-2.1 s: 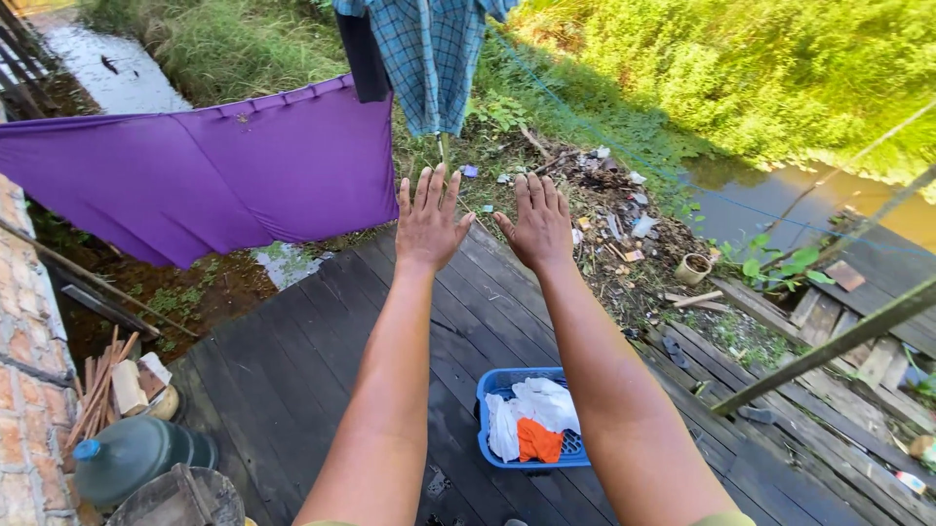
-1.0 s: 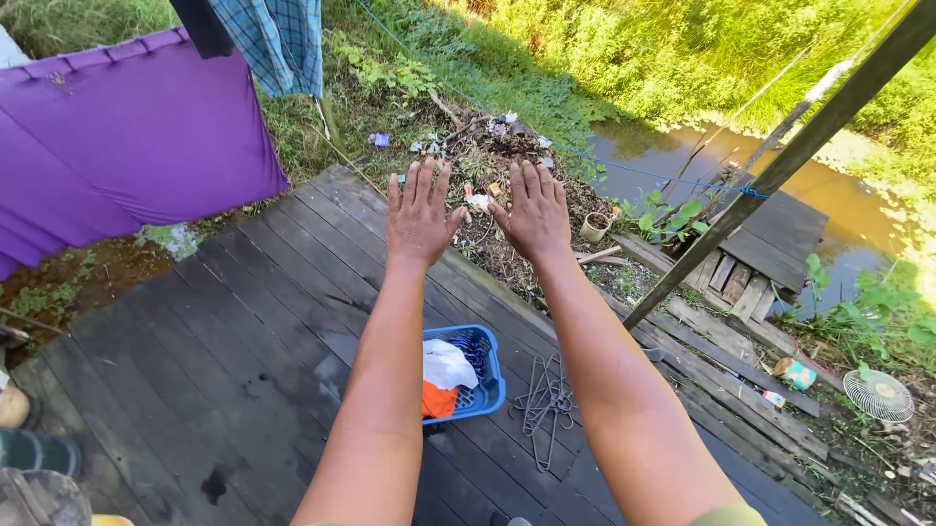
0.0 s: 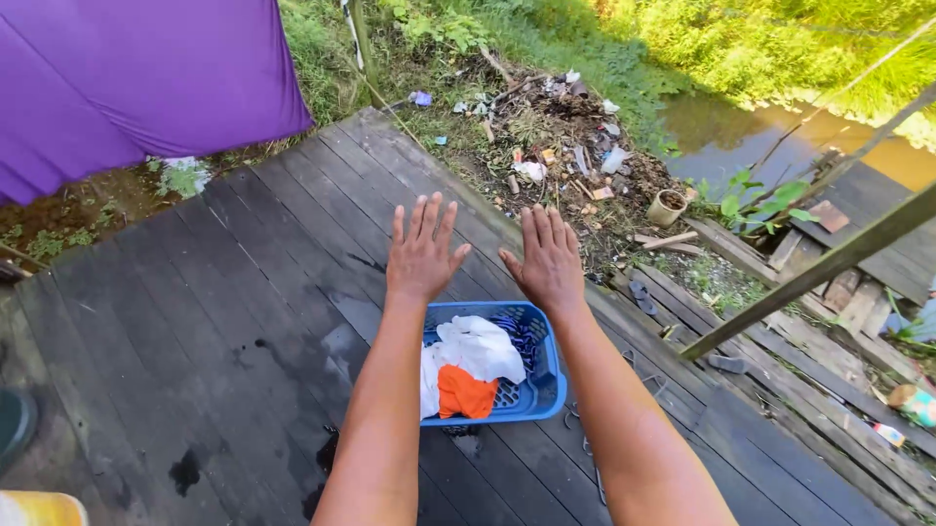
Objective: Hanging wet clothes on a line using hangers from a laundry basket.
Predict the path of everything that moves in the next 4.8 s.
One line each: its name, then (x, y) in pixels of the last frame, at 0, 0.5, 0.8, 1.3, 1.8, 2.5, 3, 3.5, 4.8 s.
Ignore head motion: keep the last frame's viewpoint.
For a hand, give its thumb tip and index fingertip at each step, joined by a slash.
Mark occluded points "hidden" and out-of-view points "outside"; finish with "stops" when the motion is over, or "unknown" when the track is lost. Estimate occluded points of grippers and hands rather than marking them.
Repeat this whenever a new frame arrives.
orange and white shirt: (468, 367) (468, 367) (468, 367) (468, 367) (489, 359) (500, 357) (519, 343) (509, 367) (498, 371)
left hand: (467, 246)/(451, 202) (485, 295)/(476, 265) (486, 322)/(476, 294) (470, 365)/(472, 339) (478, 385)/(490, 365) (489, 322)/(485, 317) (509, 294)/(504, 291) (481, 331)/(478, 322) (490, 353)/(485, 342)
right hand: (501, 251)/(528, 209) (504, 295)/(523, 264) (501, 320)/(519, 290) (506, 357)/(509, 333) (511, 374)/(505, 363) (520, 343)/(523, 325) (531, 329)/(542, 301) (542, 359)/(543, 342) (547, 352)/(540, 339)

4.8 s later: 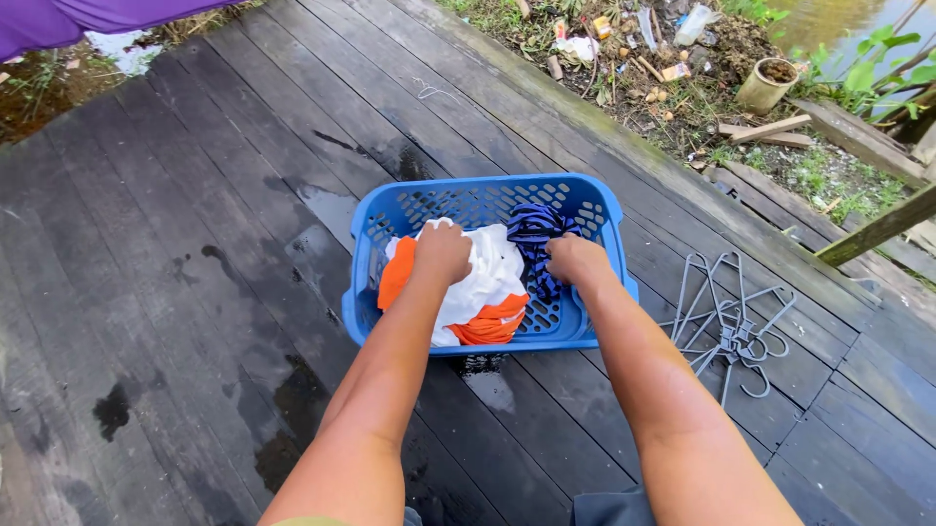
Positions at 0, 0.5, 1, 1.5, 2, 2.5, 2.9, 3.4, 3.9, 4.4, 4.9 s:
orange and white shirt: (468, 288) (427, 282) (452, 361) stops
blue and black striped shirt: (537, 243) (532, 236) (524, 258) (485, 257) (485, 298) stops
black plastic hanger: (708, 310) (708, 310) (708, 310) (708, 310) (708, 310) (708, 310) (690, 327) (711, 305) (710, 285) (713, 295) (709, 278)
left hand: (465, 270)/(457, 254) (507, 292)/(513, 277) (512, 262)/(510, 250) (402, 158)/(391, 150) (568, 260)/(564, 248) (684, 360)/(682, 351) (646, 376)/(636, 374) (682, 364)/(681, 360) (706, 343)/(705, 329) (720, 347)/(722, 324) (682, 318)/(682, 285)
right hand: (556, 268)/(546, 251) (549, 301)/(544, 288) (540, 232)/(534, 234) (569, 227)/(570, 218) (638, 276)/(640, 258) (723, 363)/(709, 345) (731, 380)/(712, 358) (715, 369)/(736, 362) (710, 327)/(734, 341) (755, 333)/(750, 330) (759, 309)/(759, 294)

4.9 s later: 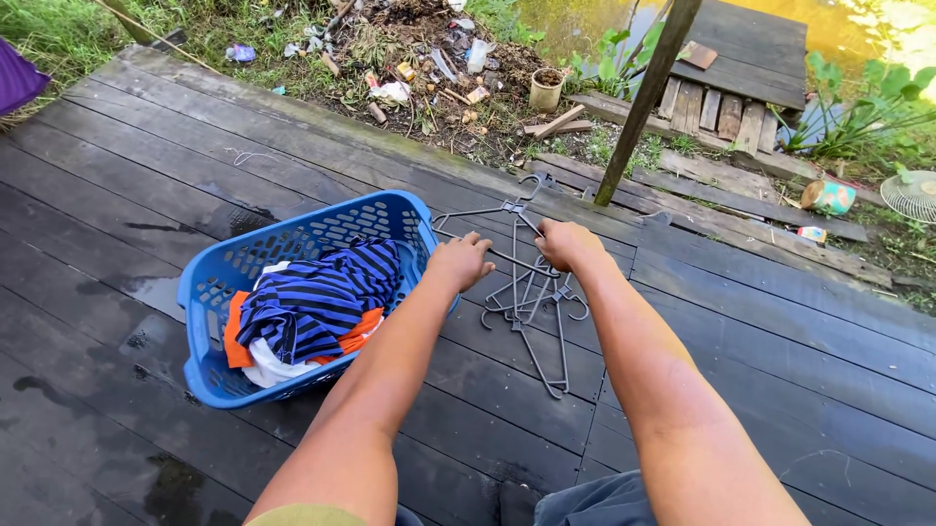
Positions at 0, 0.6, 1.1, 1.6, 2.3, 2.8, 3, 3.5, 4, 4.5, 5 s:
blue and black striped shirt: (317, 300) (317, 300) (350, 287) (349, 289) (351, 265) (381, 261) (379, 263) (369, 257) (362, 260) (362, 268) (385, 270)
black plastic hanger: (507, 232) (423, 219) (369, 240) (357, 224) (381, 233) (387, 150) (379, 153) (383, 142) (393, 146) (388, 138) (382, 143)
left hand: (492, 269)/(487, 244) (425, 258)/(415, 254) (357, 299)/(353, 269) (378, 266)/(374, 250) (347, 228)/(336, 223) (370, 219)/(355, 217) (348, 218)/(337, 206) (352, 227)/(334, 233) (297, 216)/(305, 216) (328, 202)/(333, 202) (374, 258)/(368, 233)
right hand: (538, 241)/(540, 231) (463, 223)/(474, 219) (411, 244)/(416, 243) (374, 249)/(386, 263) (366, 225)/(366, 235) (393, 212)/(398, 220) (394, 218)/(404, 225) (376, 205)/(389, 209) (395, 196)/(399, 205) (377, 187)/(380, 206) (386, 214)/(400, 219)

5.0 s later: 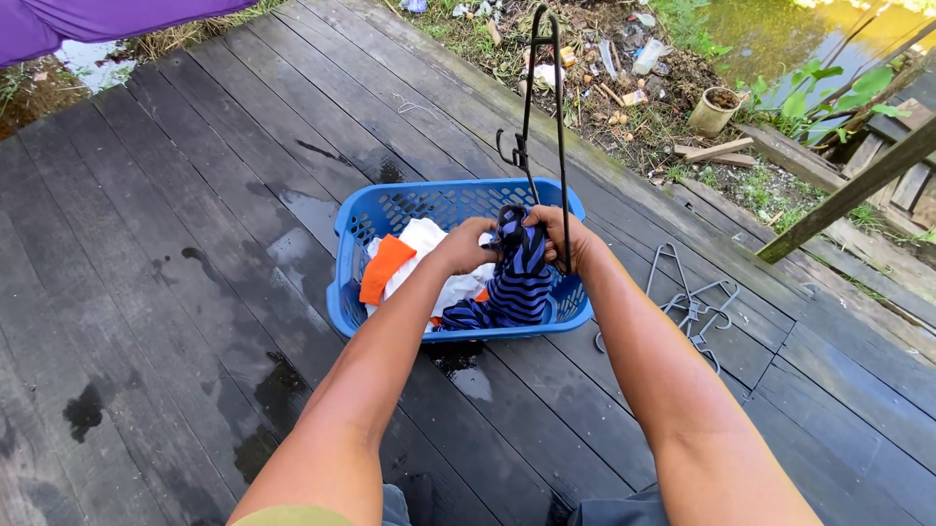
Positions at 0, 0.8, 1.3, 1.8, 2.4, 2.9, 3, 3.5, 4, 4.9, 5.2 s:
blue and black striped shirt: (516, 278) (481, 272) (477, 273) (481, 275) (478, 274) (480, 283) (477, 286) (484, 288) (483, 268) (501, 270) (503, 252)
black plastic hanger: (543, 143) (534, 209) (532, 215) (523, 217) (522, 219) (488, 234) (487, 240) (498, 253) (458, 215) (485, 213) (524, 188)
left hand: (499, 257)/(500, 230) (454, 197)/(454, 199) (448, 204)/(451, 205) (459, 202)/(457, 201) (455, 201)/(454, 200) (505, 219)/(490, 208) (502, 225)/(485, 218) (516, 243)/(492, 229) (467, 186)/(439, 192) (484, 187)/(476, 182) (441, 203)/(440, 183)
right hand: (527, 218)/(541, 227) (571, 203)/(587, 214) (577, 207)/(595, 216) (564, 210)/(578, 210) (559, 214)/(576, 214) (510, 235)/(511, 245) (511, 228)/(507, 239) (535, 252)/(535, 238) (544, 255)/(551, 249) (519, 218)/(535, 219) (559, 198)/(575, 205)

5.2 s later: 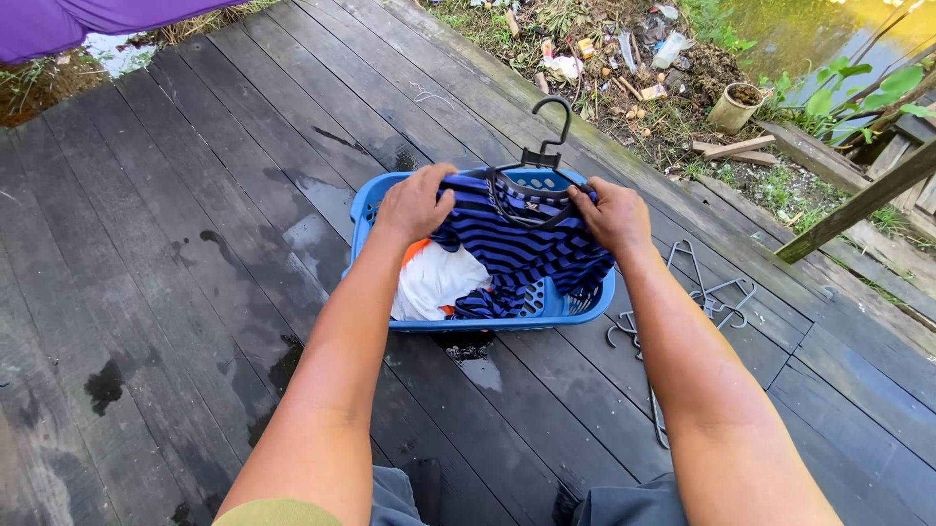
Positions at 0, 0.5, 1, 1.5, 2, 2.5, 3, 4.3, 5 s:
blue and black striped shirt: (512, 243) (512, 243) (515, 224) (526, 197) (510, 230) (522, 225) (509, 203) hidden hidden
black plastic hanger: (535, 178) (538, 176) (514, 138) (484, 105) (515, 150) (543, 133) (529, 110) hidden hidden
left hand: (452, 191)/(451, 171) (463, 192)/(445, 159) (454, 150)/(442, 144) (425, 133)/(415, 125) (453, 159)/(445, 149) (446, 158)/(437, 143) (444, 114)/(445, 101) unknown
right hand: (570, 189)/(585, 197) (573, 186)/(594, 195) (579, 175)/(613, 128) (654, 135)/(661, 131) (585, 169)/(594, 162) (611, 154)/(617, 146) (579, 134)/(584, 126) unknown

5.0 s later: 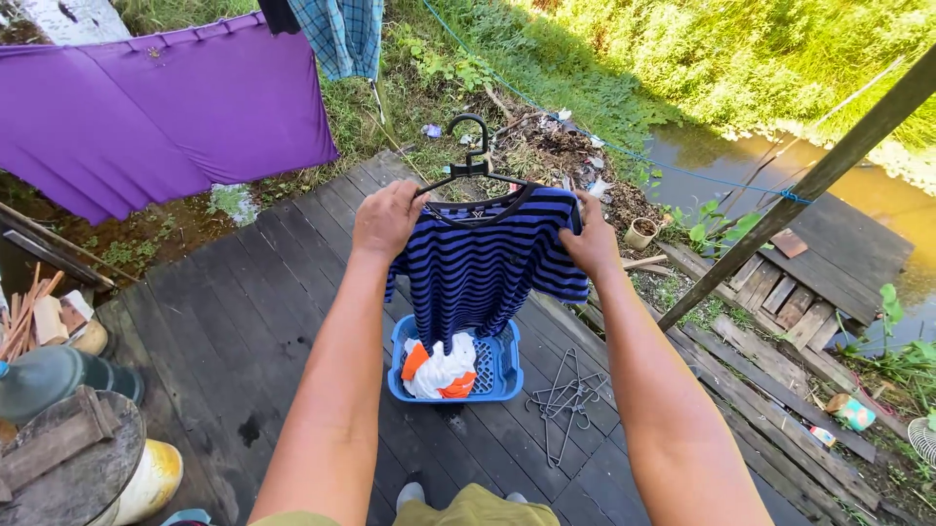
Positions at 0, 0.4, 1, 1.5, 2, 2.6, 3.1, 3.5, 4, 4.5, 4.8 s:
blue and black striped shirt: (477, 266) (477, 266) (463, 269) (464, 255) (460, 246) (393, 212) (346, 178) (340, 150) (330, 93) (322, 66) (325, 42)
black plastic hanger: (471, 186) (465, 184) (472, 184) (495, 163) (453, 160) (390, 124) (335, 89) (329, 60) (322, 15) outside outside
left hand: (427, 195)/(412, 195) (421, 187)/(403, 189) (425, 193)/(407, 193) (361, 236)/(356, 217) (389, 194)/(376, 168) (324, 143)/(316, 135) (274, 109)/(262, 106) (271, 78)/(262, 74) (267, 31)/(260, 27) outside outside
right hand: (563, 229)/(579, 193) (590, 245)/(584, 230) (543, 194)/(552, 193) (565, 174)/(575, 175) (527, 165)/(539, 166) (453, 135)/(465, 130) (398, 97)/(411, 96) (391, 67)/(404, 69) (379, 26)/(392, 27) outside outside

